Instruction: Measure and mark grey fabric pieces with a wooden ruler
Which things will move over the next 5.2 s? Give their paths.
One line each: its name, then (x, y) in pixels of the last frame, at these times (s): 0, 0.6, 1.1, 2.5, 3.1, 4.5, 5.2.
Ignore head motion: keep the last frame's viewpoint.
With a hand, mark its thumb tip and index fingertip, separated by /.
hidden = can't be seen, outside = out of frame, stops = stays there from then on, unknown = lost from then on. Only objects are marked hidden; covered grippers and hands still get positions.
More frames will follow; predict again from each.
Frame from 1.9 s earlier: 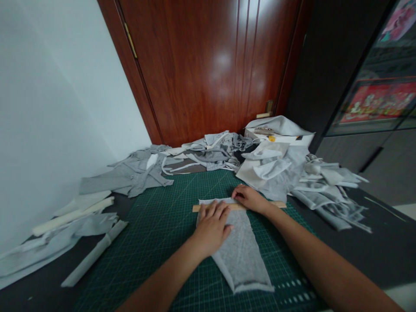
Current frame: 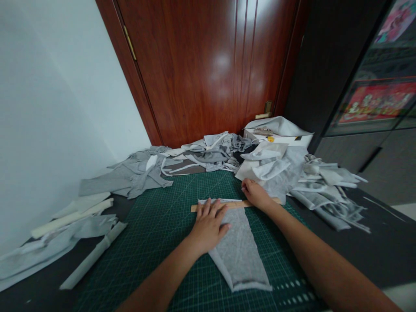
small pink tailor's chalk: hidden (223, 200) (232, 196) (233, 195) (224, 198) (224, 193) (216, 201)
right hand: (245, 188)/(241, 187) (224, 200)/(222, 201) (232, 196)/(232, 197) (235, 195)/(231, 195) (224, 198)/(222, 198) (225, 192)/(224, 192) (218, 200)/(215, 203)

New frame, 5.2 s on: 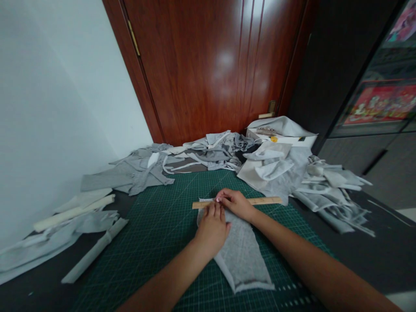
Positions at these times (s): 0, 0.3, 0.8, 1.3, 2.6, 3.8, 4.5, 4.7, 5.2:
small pink tailor's chalk: (218, 199) (209, 199) (205, 199) (206, 195) (208, 199) (207, 200) (223, 199) (229, 198) (245, 183)
right hand: (219, 199)/(216, 201) (210, 197)/(206, 199) (209, 198)/(204, 199) (208, 194)/(205, 193) (211, 198)/(207, 195) (209, 198)/(207, 201) (224, 196)/(222, 201) (229, 196)/(228, 201) (249, 182)/(243, 185)

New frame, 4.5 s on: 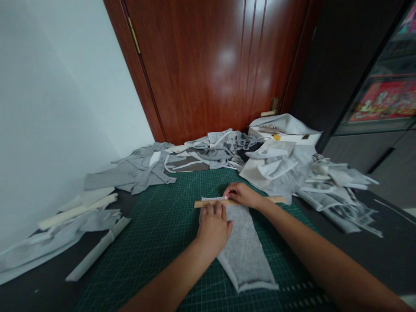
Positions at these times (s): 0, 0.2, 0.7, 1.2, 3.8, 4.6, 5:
wooden ruler: (240, 202) (240, 202) (240, 202) (240, 202) (225, 195) (219, 206) (218, 207)
grey fabric piece: (239, 242) (239, 242) (239, 242) (239, 242) (224, 225) (221, 241) (212, 228)
small pink tailor's chalk: (226, 198) (231, 197) (248, 182) (238, 182) stops
left hand: (232, 221)/(224, 207) (232, 221)/(225, 206) (232, 221)/(224, 206) (232, 221)/(224, 206) (217, 210)/(214, 196) (202, 202)/(204, 206) (189, 197)/(191, 200)
right hand: (227, 195)/(224, 200) (231, 195)/(230, 200) (251, 181)/(246, 184) (247, 185)/(240, 180) (264, 198)/(248, 216) (233, 207)/(230, 204) (233, 210)/(229, 204)

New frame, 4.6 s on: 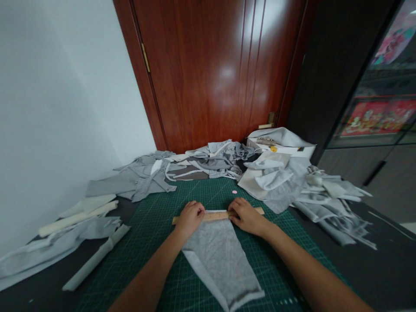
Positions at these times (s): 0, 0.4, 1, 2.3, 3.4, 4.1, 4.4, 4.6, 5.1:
wooden ruler: (218, 216) (218, 216) (234, 192) (224, 203) (235, 201) stops
grey fabric piece: (220, 251) (211, 237) (194, 210) (213, 218) (212, 217) (212, 214) (220, 216) (225, 216) (215, 207)
left hand: (202, 211)/(204, 215) (189, 205)/(192, 209) (170, 196)/(170, 193) (228, 234)/(229, 217) (211, 219)/(212, 206) (199, 203)/(197, 206) (213, 225)/(216, 211) (220, 233)/(221, 210) (195, 209)/(197, 199)
right hand: (232, 217)/(229, 213) (232, 220)/(228, 213) (236, 197)/(238, 201) (224, 208)/(225, 208) (233, 203)/(236, 205) (234, 205)/(235, 203) (234, 205)/(236, 201) stops

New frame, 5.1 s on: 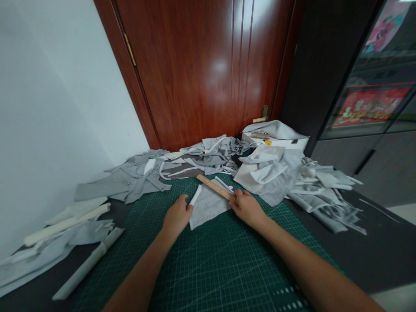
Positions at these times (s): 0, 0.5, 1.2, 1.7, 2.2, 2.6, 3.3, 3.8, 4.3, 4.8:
wooden ruler: (231, 198) (230, 205) (227, 209) (220, 229) stops
grey fabric piece: (211, 204) (211, 204) (207, 204) (201, 208) stops
left hand: (190, 207)/(192, 197) (193, 209)/(195, 206) (204, 209)/(207, 201) (215, 218)/(215, 205) (217, 219)/(218, 205) (217, 219)/(218, 204) (215, 221)/(219, 206) (217, 219)/(217, 204) stops
right hand: (233, 203)/(234, 197) (230, 206)/(231, 202) (227, 206)/(228, 206) (223, 213)/(223, 214) (230, 213)/(218, 202) (225, 211)/(221, 202) (197, 198)/(203, 189) (217, 202)/(217, 193) (227, 209)/(225, 196) (232, 218)/(225, 196)

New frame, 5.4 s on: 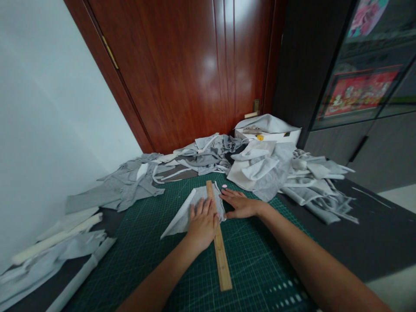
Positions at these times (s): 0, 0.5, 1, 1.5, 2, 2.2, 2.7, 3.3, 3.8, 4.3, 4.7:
left hand: (217, 214)/(216, 202) (212, 209)/(213, 196) (211, 209)/(212, 196) (209, 210)/(211, 198) (210, 211)/(214, 198) (212, 211)/(213, 198) (213, 210)/(214, 198) (212, 211)/(213, 198) (214, 210)/(213, 198) (214, 211)/(214, 198) (216, 214)/(210, 200)

